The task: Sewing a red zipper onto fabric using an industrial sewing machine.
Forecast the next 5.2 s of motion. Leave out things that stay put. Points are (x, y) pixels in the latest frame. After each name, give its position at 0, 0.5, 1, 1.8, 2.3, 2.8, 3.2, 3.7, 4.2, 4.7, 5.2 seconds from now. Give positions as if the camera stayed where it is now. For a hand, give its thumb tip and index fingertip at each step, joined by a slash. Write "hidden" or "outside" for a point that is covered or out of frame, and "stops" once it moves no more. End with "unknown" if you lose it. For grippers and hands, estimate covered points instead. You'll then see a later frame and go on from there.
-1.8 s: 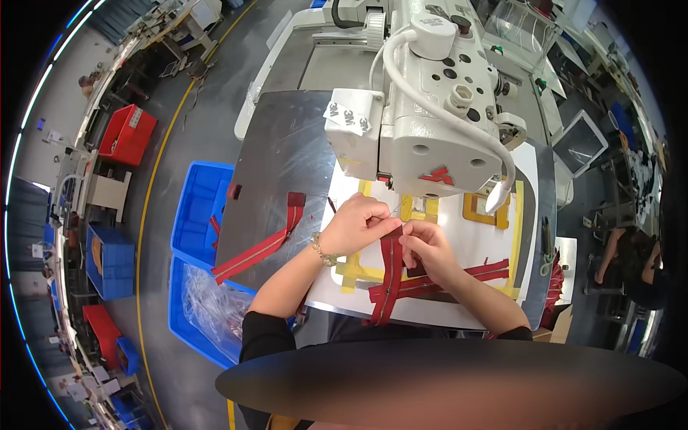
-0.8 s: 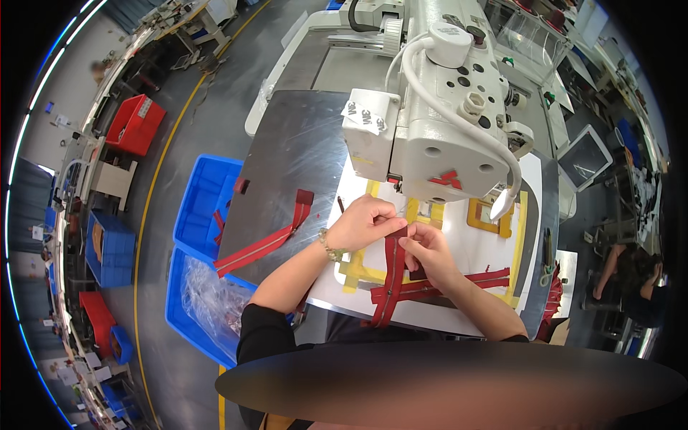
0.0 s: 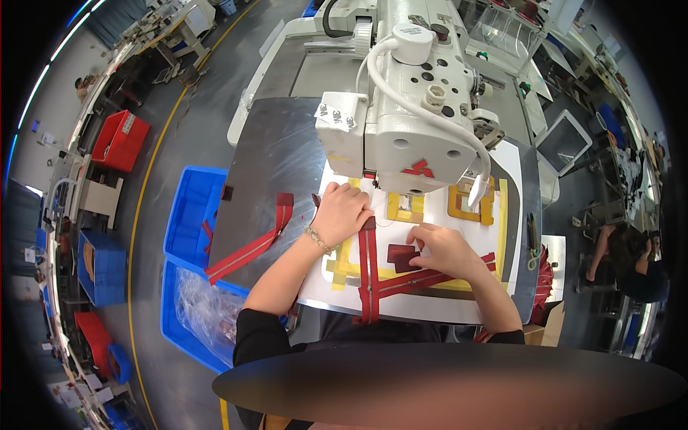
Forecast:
red zipper with leather end tab: (370, 275) (357, 282) stops
dark red leather patch: (401, 253) (403, 254) (405, 234) (404, 230) (401, 227) (402, 227) (402, 230) (406, 230) (406, 229) (406, 237) (409, 205)
left hand: (373, 214)/(363, 213) (390, 231)/(387, 222) (392, 240)/(401, 237) (398, 237)/(392, 235) (395, 233)/(383, 232) (397, 231)/(382, 232) (397, 235)/(386, 234) (397, 231)/(385, 236) (397, 232)/(385, 236) (397, 240)/(386, 240) (390, 222)/(391, 213)
right hand: (415, 262)/(416, 244) (418, 266)/(422, 251) (416, 226)/(409, 220) (407, 235)/(403, 230) (399, 238)/(397, 229) (397, 238)/(397, 232) (399, 239)/(399, 237) (403, 237)/(401, 235) (402, 236)/(402, 234) (405, 242)/(405, 239) (408, 204)/(411, 210)

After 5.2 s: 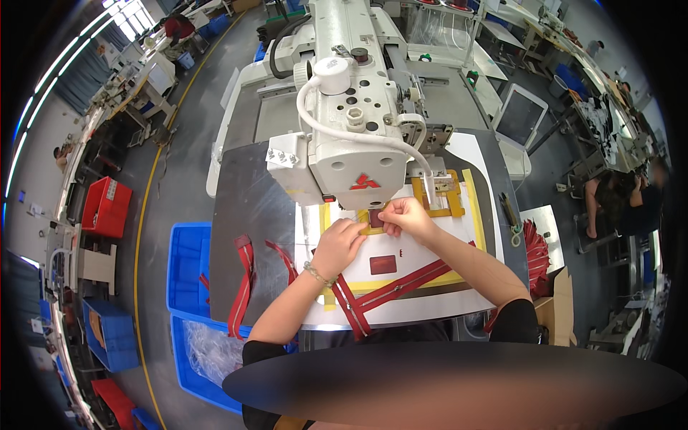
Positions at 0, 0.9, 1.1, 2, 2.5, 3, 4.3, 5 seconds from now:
left hand: (366, 238)/(365, 229) (366, 235)/(370, 223) (364, 237)/(369, 223) (362, 236)/(368, 225) (357, 238)/(361, 231) (364, 245)/(367, 240) (380, 253)/(382, 249) (378, 252)/(379, 248)
right hand: (379, 217)/(384, 222) (385, 217)/(391, 219) (397, 217)/(386, 214) (404, 220)/(391, 216) (533, 235)/(530, 224) (553, 330)/(554, 324) (544, 273)/(540, 273) (559, 273)/(565, 271)

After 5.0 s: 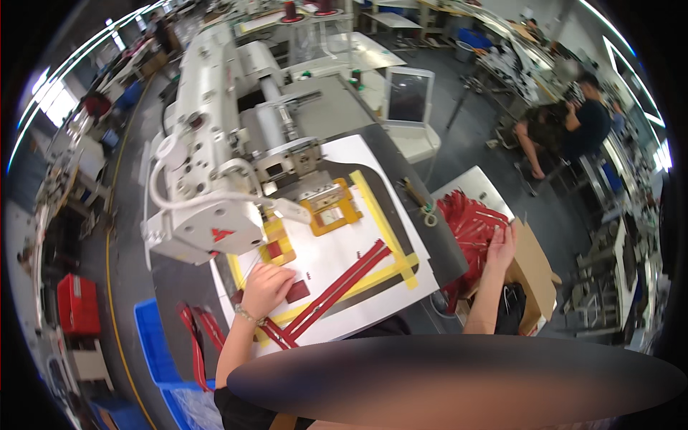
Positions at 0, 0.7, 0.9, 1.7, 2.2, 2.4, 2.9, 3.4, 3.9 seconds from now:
red zipper: (498, 234) (336, 227) (326, 220) (329, 225) (329, 225) (329, 225) (329, 224) (333, 223) (337, 223)
left hand: (292, 280)/(292, 276) (296, 262)/(300, 247) (286, 261)/(291, 254) (318, 281)/(304, 256) (322, 280)/(306, 252) (323, 280)/(306, 252) (322, 287)/(314, 264) (317, 293)/(315, 281) (321, 293)/(308, 269)
right hand: (506, 229)/(513, 224) (354, 239)/(345, 222) (350, 233)/(339, 206) (350, 236)/(344, 212) (352, 234)/(346, 213) (356, 227)/(352, 209) (318, 229)/(308, 218) (309, 245)/(300, 235) (328, 242)/(311, 238)

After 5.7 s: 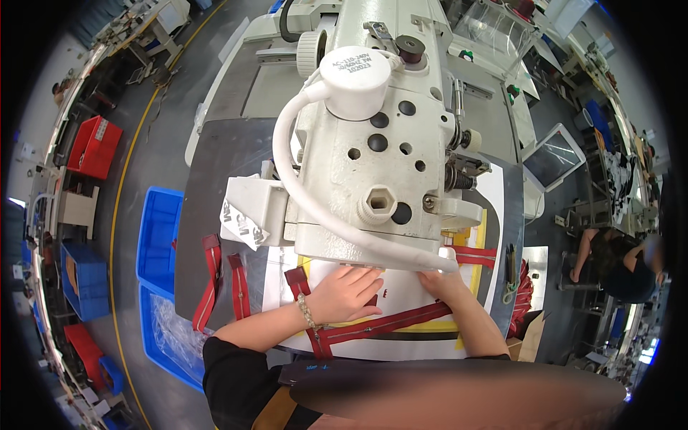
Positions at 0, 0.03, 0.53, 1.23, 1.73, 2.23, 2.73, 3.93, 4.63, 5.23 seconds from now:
left hand: (378, 311)/(378, 282) (378, 311)/(378, 282) (377, 310)/(377, 282) (377, 310)/(379, 281) (378, 310)/(379, 281) (378, 309)/(378, 280) (377, 309)/(379, 280) (378, 310)/(378, 283) (378, 327)/(383, 311) (376, 327)/(380, 313)
right hand: (417, 265)/(406, 251) (417, 265)/(406, 251) (414, 264)/(403, 252) (414, 265)/(403, 252) (413, 265)/(403, 251) (413, 265)/(403, 252) (412, 268)/(402, 254) (416, 267)/(406, 253) (389, 271)/(388, 259) (400, 236)/(399, 222)

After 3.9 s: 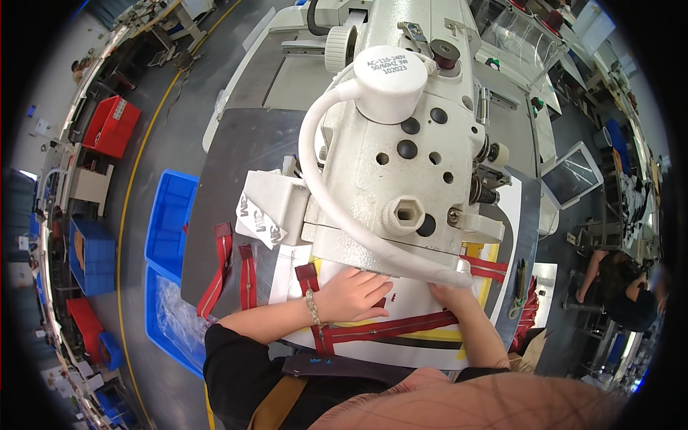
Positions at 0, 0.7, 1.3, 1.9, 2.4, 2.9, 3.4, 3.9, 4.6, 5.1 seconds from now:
red zipper: (480, 268) (485, 269) (488, 268) (496, 270) (483, 269) (484, 270) (450, 261) stops
left hand: (385, 313)/(389, 285) (383, 330)/(391, 314) (382, 330)/(387, 316) (380, 329)/(384, 316) (382, 327)/(386, 314) (386, 320)/(390, 310) (367, 268)/(367, 260) (364, 263)/(379, 248) (365, 264)/(381, 249) (362, 264)/(372, 245)
right hand: (427, 273)/(419, 259) (400, 274)/(401, 262) (415, 241)/(416, 227) (417, 259)/(412, 234) (406, 270)/(405, 258) (401, 274)/(393, 261) stops

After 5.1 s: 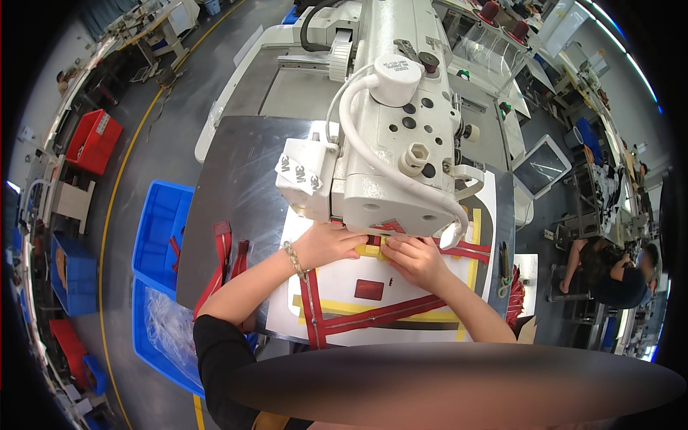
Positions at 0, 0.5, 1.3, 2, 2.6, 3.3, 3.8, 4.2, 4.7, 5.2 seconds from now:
left hand: (355, 257)/(364, 238) (356, 257)/(366, 240) (358, 260)/(377, 245) (358, 259)/(374, 240) (353, 258)/(365, 239) (356, 253)/(364, 233) stops

